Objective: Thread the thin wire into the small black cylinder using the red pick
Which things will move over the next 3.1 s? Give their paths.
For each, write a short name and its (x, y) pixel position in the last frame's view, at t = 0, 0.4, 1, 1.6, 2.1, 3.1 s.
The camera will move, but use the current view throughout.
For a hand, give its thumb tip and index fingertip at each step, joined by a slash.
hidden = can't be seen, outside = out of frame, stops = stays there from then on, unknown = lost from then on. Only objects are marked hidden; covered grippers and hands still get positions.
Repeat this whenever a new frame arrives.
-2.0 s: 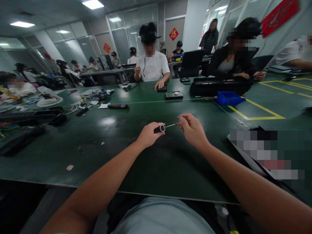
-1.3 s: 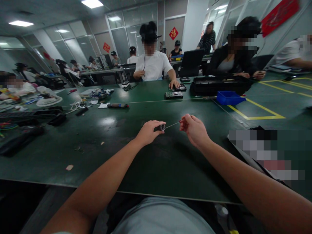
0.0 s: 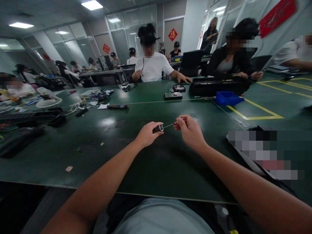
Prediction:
red-handled metal pick: (175, 124) (175, 124) (175, 124) (175, 124) (181, 122) (177, 130)
left hand: (163, 133)/(164, 124) (163, 134)/(165, 126) (163, 134)/(164, 127) (163, 135)/(165, 127) (162, 132)/(162, 125) (166, 134)/(167, 133)
right hand: (178, 118)/(177, 120) (178, 119)/(176, 121) (177, 119)/(176, 122) (179, 119)/(177, 121) (183, 116)/(181, 121) (169, 128)/(172, 135)

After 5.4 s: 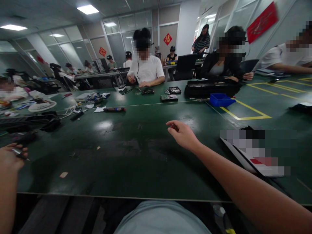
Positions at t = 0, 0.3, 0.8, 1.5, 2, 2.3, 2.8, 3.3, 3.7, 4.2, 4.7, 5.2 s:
small black cylinder with silver rim: (18, 152) (21, 151) (63, 128) (155, 128) (158, 134) stops
left hand: (22, 150)/(17, 147) (22, 150)/(20, 146) (64, 126)/(64, 122) (157, 131)/(160, 124) (160, 138)/(163, 130) (158, 136)/(160, 128) (159, 136)/(159, 127) (159, 135)/(160, 127) (159, 136)/(159, 127) (158, 136)/(159, 128) (158, 136)/(159, 128) (160, 137)/(162, 128)
right hand: (169, 128)/(166, 125) (176, 120)/(172, 114) (172, 121)/(169, 120) (171, 123)/(170, 126) (176, 119)/(174, 123) (179, 118)/(175, 120) (175, 120)/(173, 122) (174, 120)/(172, 122) (172, 120)/(178, 132) (173, 125)/(169, 124) (175, 123)/(169, 123) (177, 118)/(173, 122)

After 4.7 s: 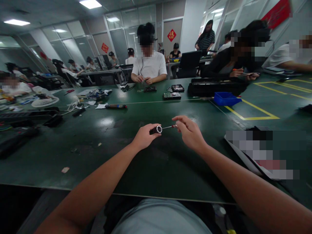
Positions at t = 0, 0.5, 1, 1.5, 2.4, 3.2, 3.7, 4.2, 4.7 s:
right hand: (178, 121)/(172, 121) (181, 116)/(176, 120) (182, 114)/(179, 119) (174, 119)/(176, 125) (174, 121)/(171, 123) (175, 121)/(173, 119) (177, 118)/(174, 121) (182, 114)/(180, 119) (178, 118)/(176, 120)

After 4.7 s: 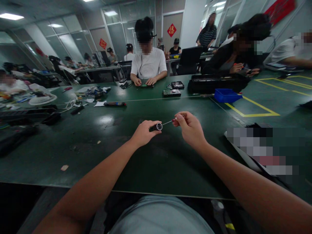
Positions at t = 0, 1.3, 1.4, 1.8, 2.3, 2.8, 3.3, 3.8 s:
small black cylinder with silver rim: (156, 127) (156, 128) (156, 128) (156, 127) (155, 126) (152, 119) (152, 123) (153, 127)
red-handled metal pick: (174, 120) (172, 122) (173, 123) (174, 120) (176, 120) (180, 115) stops
left hand: (160, 132)/(161, 123) (160, 132)/(161, 124) (160, 132)/(161, 124) (160, 130)/(161, 122) (158, 130)/(160, 122) (157, 121)/(156, 117) (168, 137)/(167, 133) (158, 129)/(159, 127)
right hand: (177, 115)/(175, 117) (176, 117)/(173, 115) (176, 117)/(171, 118) (179, 113)/(174, 117) (181, 112)/(178, 117) (184, 111)/(182, 113) stops

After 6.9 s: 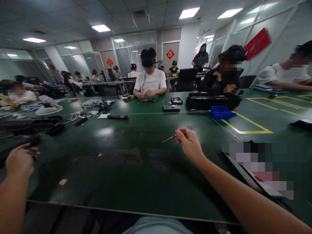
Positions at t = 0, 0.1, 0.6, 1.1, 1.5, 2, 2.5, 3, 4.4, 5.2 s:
small black cylinder with silver rim: hidden (38, 151) (110, 136) (157, 139) stops
right hand: (177, 130)/(175, 134) (176, 130)/(175, 134) (176, 131)/(174, 135) (175, 132)/(174, 136) (176, 131)/(175, 135) (174, 133)/(172, 133) (174, 134)/(172, 135) (176, 131)/(174, 135) (174, 134)/(171, 138) (173, 136)/(171, 138)

